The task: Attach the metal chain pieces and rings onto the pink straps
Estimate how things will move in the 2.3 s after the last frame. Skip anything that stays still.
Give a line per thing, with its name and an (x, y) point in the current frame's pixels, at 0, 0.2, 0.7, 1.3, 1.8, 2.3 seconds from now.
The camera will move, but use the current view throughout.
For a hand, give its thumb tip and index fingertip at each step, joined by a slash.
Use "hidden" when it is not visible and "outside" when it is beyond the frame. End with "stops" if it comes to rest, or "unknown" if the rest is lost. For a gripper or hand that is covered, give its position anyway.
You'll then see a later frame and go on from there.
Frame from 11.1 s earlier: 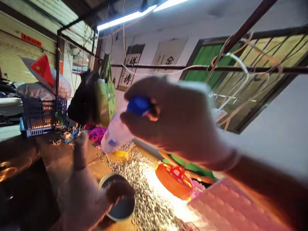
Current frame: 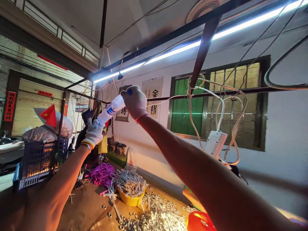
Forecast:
clear plastic bottle with blue cap: (112, 109) (116, 110) (106, 109) (104, 111) (118, 113) (105, 110)
right hand: (123, 93)/(125, 92) (131, 91)/(132, 93) (107, 96)/(110, 91) (109, 100)/(112, 96) (134, 103)/(135, 103) (107, 96)/(111, 94)

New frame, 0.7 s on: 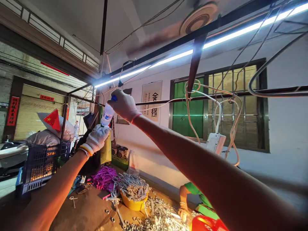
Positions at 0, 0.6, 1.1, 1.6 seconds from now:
clear plastic bottle with blue cap: (108, 114) (107, 116) (120, 118) (108, 114)
right hand: (110, 102)/(112, 98) (112, 106)/(114, 102) (135, 108)/(136, 108) (110, 102)/(114, 100)

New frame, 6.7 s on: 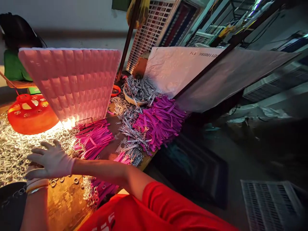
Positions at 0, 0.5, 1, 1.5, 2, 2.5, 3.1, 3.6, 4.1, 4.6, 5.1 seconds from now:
handful of metal rings: hidden hidden hidden (98, 159) (108, 172) (111, 176) (113, 170) (122, 171) hidden hidden hidden
right hand: (28, 176)/(29, 159) (95, 152)/(96, 149) (126, 120)/(128, 119) (115, 137)/(111, 137) (109, 164)/(104, 166) (114, 166)/(108, 163) (117, 168)/(116, 165) (122, 165)/(123, 164) (127, 142)/(126, 144) (129, 148)/(125, 147) (128, 163)/(123, 162)

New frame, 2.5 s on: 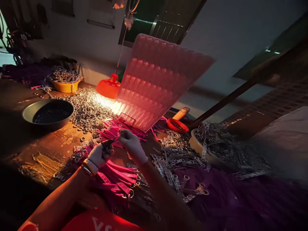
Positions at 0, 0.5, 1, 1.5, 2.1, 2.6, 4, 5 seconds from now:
handful of metal rings: (107, 151) (114, 145) (119, 160) hidden hidden hidden hidden hidden
left hand: (111, 142)/(113, 141) (119, 145)/(120, 143) (127, 153)/(123, 159) (125, 145)/(126, 146) (129, 143)/(128, 143) unknown
right hand: (119, 138)/(118, 133) (120, 143)/(120, 144) (125, 159)/(126, 161) (151, 155)/(147, 157) (147, 161)/(143, 156) (132, 160)/(128, 156) (138, 179)/(144, 178) (132, 165)/(126, 156)

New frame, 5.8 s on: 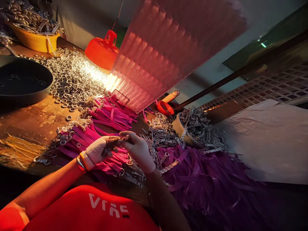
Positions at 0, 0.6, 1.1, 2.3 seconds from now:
handful of metal rings: (108, 150) (111, 151) (111, 149) (107, 159)
left hand: (117, 142)/(120, 139) (118, 142)/(118, 143) (120, 142)/(119, 145) (118, 146)/(115, 149)
right hand: (122, 142)/(119, 136) (123, 146)/(116, 137) (121, 143)/(120, 137) (121, 149)/(116, 145)

